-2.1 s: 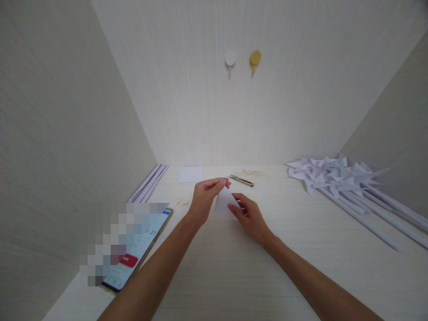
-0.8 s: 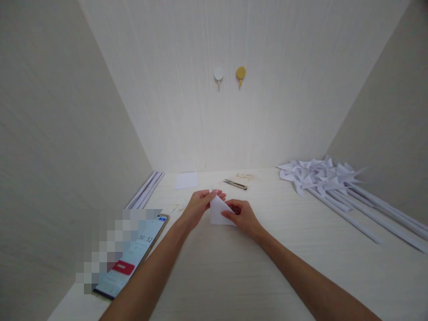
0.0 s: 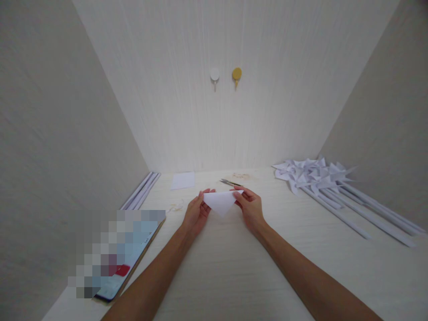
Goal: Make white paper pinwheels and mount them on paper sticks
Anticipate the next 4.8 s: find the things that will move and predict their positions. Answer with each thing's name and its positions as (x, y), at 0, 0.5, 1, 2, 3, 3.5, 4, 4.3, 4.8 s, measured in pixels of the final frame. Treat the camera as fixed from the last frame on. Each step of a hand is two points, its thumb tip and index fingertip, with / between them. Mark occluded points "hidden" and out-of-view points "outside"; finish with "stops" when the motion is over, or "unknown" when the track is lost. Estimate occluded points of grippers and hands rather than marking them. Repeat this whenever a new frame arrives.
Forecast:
right hand: (233, 193)/(234, 188) (235, 192)/(233, 192) (236, 191)/(235, 194) (236, 188)/(231, 191) (237, 190)/(232, 193) (235, 189)/(231, 194) stops

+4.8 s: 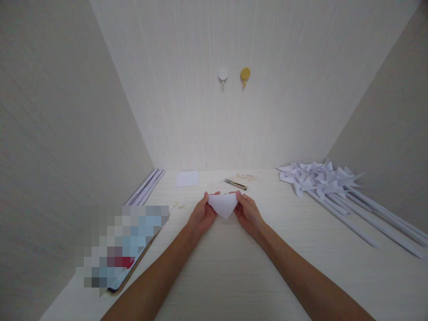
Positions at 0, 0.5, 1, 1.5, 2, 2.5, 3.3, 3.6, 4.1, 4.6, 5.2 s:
folded white paper triangle: (224, 204) (224, 209) (225, 205) (226, 203) (225, 205) (223, 203) (220, 205) (200, 207) (219, 219) (220, 216) (207, 205)
left hand: (209, 192)/(216, 194) (224, 199)/(221, 198) (217, 189)/(223, 195) (209, 188)/(211, 192) (223, 197)/(223, 195) (218, 191)/(219, 195) (209, 188)/(212, 193) (196, 184)/(198, 190) (218, 192)/(217, 199) (206, 186)/(212, 194) (197, 185)/(198, 197)
right hand: (236, 190)/(232, 195) (227, 199)/(230, 197) (233, 195)/(235, 194) (236, 193)/(238, 192) (232, 195)/(233, 193) (238, 191)/(231, 193) (237, 190)/(234, 196) (240, 190)/(240, 194) (218, 211)/(222, 219) (220, 209)/(226, 218) (229, 201)/(232, 211)

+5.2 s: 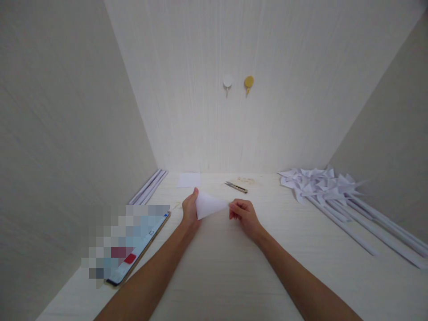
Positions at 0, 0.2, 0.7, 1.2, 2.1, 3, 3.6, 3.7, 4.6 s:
folded white paper triangle: (208, 206) (216, 217) (223, 198) (209, 190) stops
small metal thread snips: (237, 187) (237, 187) (237, 187) (234, 186) (227, 201) (224, 200) stops
left hand: (199, 186)/(200, 198) (213, 193)/(208, 204) (225, 202)/(223, 201) (210, 193)/(211, 192) (213, 191)/(212, 194) (214, 191)/(214, 190) (217, 194)/(218, 194) stops
right hand: (229, 203)/(232, 213) (229, 201)/(233, 212) (228, 200)/(230, 206) (238, 187)/(240, 184) (229, 197)/(224, 203) unknown

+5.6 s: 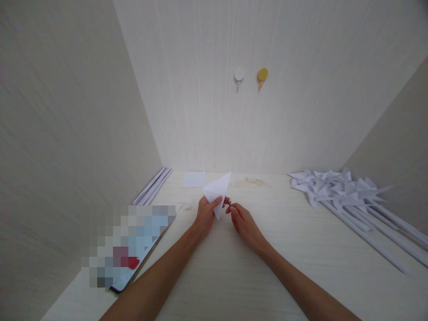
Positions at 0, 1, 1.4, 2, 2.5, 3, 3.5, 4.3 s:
small metal thread snips: (231, 205) (229, 205) (232, 205) (240, 212) stops
right hand: (230, 206)/(227, 214) (229, 208)/(227, 215) (230, 205)/(228, 213) (236, 210)/(235, 220) stops

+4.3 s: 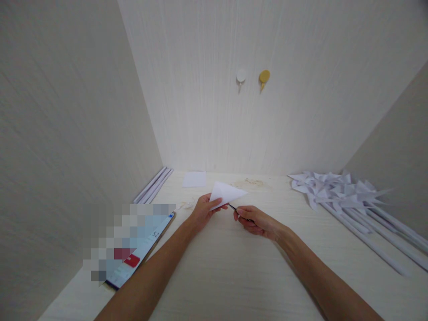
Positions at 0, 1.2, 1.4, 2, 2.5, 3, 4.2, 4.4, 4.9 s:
small metal thread snips: (238, 211) (250, 201) (249, 201) (247, 202) (243, 201) (237, 208) stops
left hand: (226, 200)/(225, 199) (234, 204)/(233, 202) (233, 204)/(232, 202) (230, 199)/(227, 199) (225, 196)/(223, 196) stops
right hand: (234, 210)/(236, 220) (235, 204)/(236, 208) (235, 204)/(236, 209) (235, 206)/(234, 210) (236, 200)/(236, 209) (234, 206)/(231, 216) stops

